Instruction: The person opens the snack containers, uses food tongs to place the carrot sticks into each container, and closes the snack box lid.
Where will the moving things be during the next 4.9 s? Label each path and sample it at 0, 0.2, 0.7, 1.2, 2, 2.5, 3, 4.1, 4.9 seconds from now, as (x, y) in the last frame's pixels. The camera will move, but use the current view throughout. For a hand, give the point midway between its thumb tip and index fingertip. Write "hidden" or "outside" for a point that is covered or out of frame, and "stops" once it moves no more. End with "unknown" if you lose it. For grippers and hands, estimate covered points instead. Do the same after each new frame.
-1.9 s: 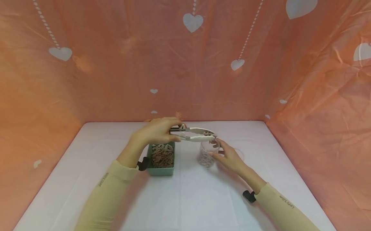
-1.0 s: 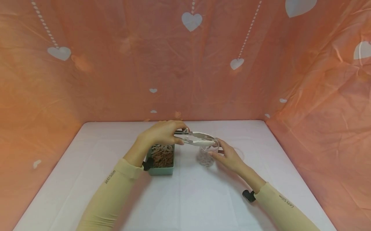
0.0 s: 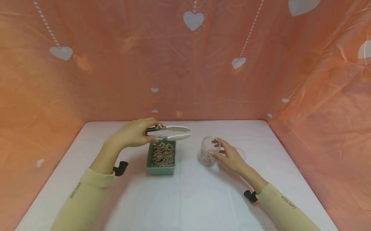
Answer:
metal food tongs: (165, 132) (152, 135) (147, 145) (148, 149) (151, 148) (152, 147) (148, 149) (151, 149) (149, 146)
left hand: (158, 135) (147, 138) (139, 145) (140, 148) (142, 147) (145, 147) (140, 148) (143, 149) (141, 146)

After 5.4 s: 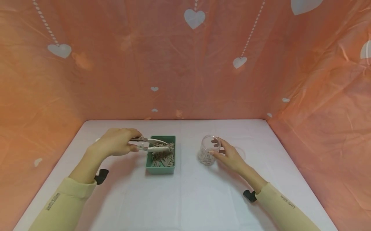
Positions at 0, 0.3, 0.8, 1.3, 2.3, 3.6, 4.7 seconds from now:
metal food tongs: (147, 144) (147, 144) (145, 143) (145, 145) (144, 139) (181, 129) (192, 135)
bunch of brown snack sticks: (162, 146) (162, 146) (162, 145) (161, 147) (163, 140) (202, 130) (211, 138)
left hand: (138, 144) (138, 144) (137, 143) (136, 145) (135, 141) (172, 130) (184, 136)

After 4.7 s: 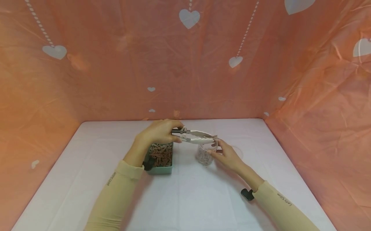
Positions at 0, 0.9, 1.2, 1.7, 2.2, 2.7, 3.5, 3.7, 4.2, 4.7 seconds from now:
metal food tongs: (189, 135) (189, 136) (185, 134) (160, 133) (149, 141) (149, 148) stops
left hand: (181, 136) (180, 136) (176, 134) (151, 135) (140, 142) (140, 147) (141, 148) stops

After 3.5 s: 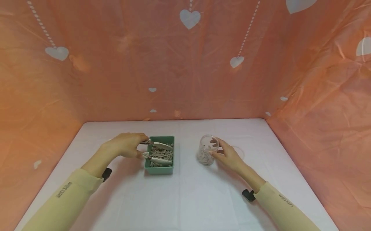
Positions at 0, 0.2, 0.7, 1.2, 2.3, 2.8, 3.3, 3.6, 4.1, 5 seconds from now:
metal food tongs: (151, 150) (151, 150) (152, 150) (152, 150) (149, 144) (147, 142) (147, 137) (152, 132) (172, 128) (193, 133)
bunch of brown snack sticks: hidden hidden hidden (164, 153) (163, 146) (164, 144) (166, 138) (172, 134) (192, 133) (211, 136)
left hand: (143, 149) (144, 149) (145, 149) (146, 150) (142, 145) (139, 142) (139, 138) (145, 131) (164, 129) (185, 134)

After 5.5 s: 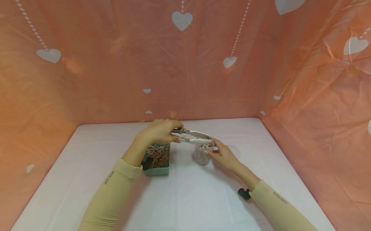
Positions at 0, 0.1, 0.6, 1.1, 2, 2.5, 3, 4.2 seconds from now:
metal food tongs: (188, 136) (188, 136) (187, 135) (172, 131) (140, 146) (141, 148) (143, 147) (144, 150)
left hand: (181, 137) (181, 137) (180, 136) (164, 133) (131, 146) (134, 146) (135, 147) (134, 151)

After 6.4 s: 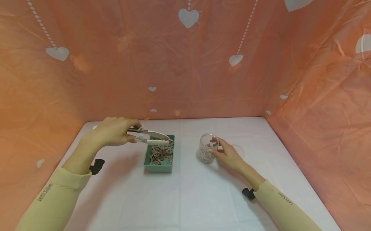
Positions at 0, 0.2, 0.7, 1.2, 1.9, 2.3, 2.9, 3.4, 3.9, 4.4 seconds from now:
metal food tongs: (146, 135) (149, 133) (168, 126) (186, 127) (192, 131) (192, 131) (175, 128) (150, 134) (148, 144) (152, 148)
bunch of brown snack sticks: (164, 140) (167, 137) (187, 131) (205, 133) (210, 138) hidden hidden hidden hidden hidden
left hand: (136, 137) (140, 133) (158, 127) (177, 128) (184, 130) (183, 130) (166, 128) (141, 134) (139, 143) (144, 146)

